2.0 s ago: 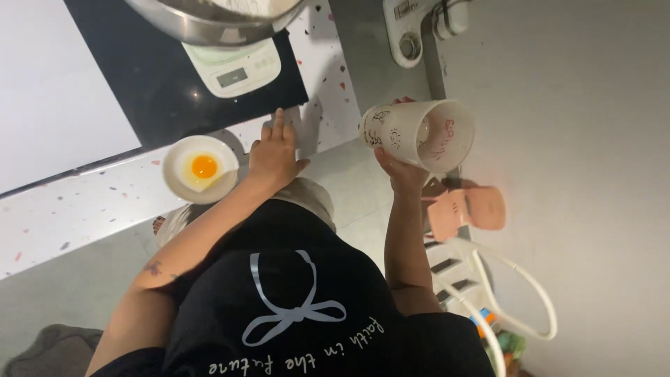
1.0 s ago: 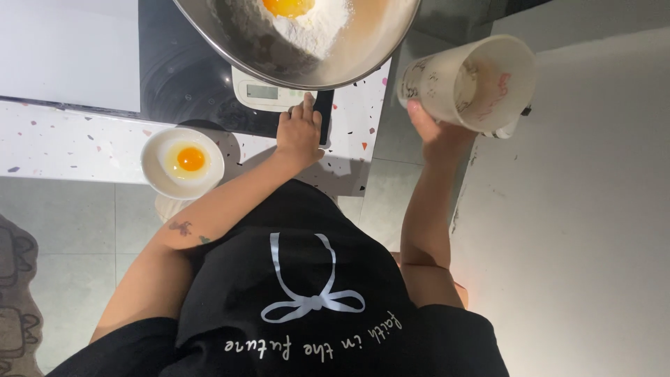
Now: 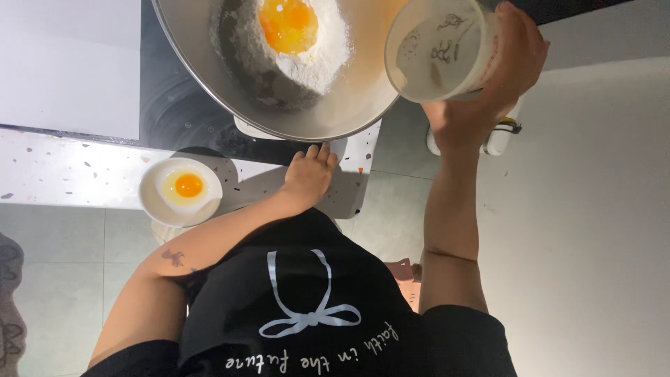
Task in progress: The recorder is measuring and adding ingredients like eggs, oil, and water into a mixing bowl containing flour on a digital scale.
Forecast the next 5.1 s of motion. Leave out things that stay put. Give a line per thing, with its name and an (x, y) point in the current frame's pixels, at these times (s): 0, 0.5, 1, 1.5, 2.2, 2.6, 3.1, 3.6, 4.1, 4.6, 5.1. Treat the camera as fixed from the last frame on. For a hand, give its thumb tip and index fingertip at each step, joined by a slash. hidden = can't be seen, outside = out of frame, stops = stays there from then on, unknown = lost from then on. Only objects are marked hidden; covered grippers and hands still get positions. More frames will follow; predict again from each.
translucent plastic cup with printed drawings: (448, 49) (449, 33) (459, 39) (448, 37) (468, 39) (456, 37) (453, 36) (468, 38) (462, 37) (453, 38) (463, 38)
right hand: (414, 77)/(498, 28) (423, 59)/(506, 3) (421, 67)/(511, 12) (419, 62)/(503, 4) (429, 75)/(523, 9) (423, 67)/(509, 7) (428, 62)/(507, 2) (441, 71)/(519, 13) (438, 67)/(514, 15) (429, 64)/(505, 4) (431, 75)/(518, 8)

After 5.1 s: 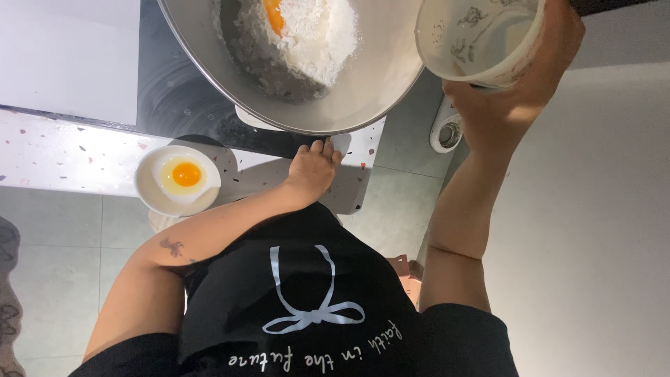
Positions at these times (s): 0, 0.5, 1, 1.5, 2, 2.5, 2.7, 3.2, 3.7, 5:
translucent plastic cup with printed drawings: (481, 37) (471, 36) (471, 36) (481, 37) (468, 36) (475, 36) (476, 38) (468, 38) stops
right hand: (444, 74)/(543, 6) (441, 67)/(526, 12) (440, 68)/(523, 8) (440, 74)/(537, 7) (439, 65)/(520, 4) (440, 73)/(524, 14) (446, 73)/(530, 10) (439, 66)/(520, 5) stops

